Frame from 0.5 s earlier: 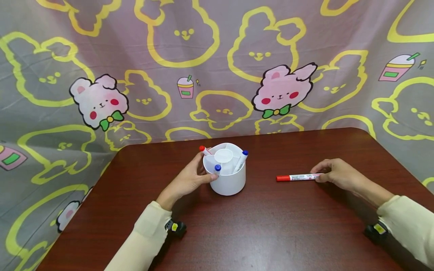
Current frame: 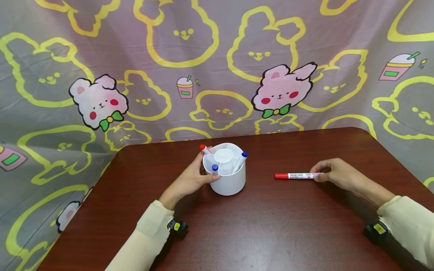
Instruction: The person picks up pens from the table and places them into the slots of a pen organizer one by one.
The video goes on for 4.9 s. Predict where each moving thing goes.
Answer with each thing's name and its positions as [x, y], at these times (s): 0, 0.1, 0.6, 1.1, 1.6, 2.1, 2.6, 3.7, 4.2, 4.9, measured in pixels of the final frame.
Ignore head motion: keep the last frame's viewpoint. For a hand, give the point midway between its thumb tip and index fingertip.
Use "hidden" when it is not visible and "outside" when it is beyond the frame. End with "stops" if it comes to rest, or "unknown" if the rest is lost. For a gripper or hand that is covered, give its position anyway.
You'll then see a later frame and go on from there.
white marker with red cap: [298, 176] [299, 176] [299, 172] [299, 168] [298, 165] [291, 160] [285, 149] [259, 139] [251, 140] [243, 144]
right hand: [312, 178] [312, 178] [310, 172] [307, 166] [305, 158] [299, 150] [293, 140] [268, 127] [258, 127] [244, 129]

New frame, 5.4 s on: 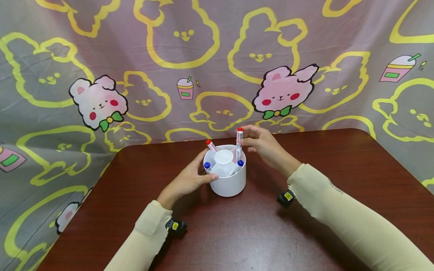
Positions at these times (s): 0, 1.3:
right hand: [237, 136] [237, 147]

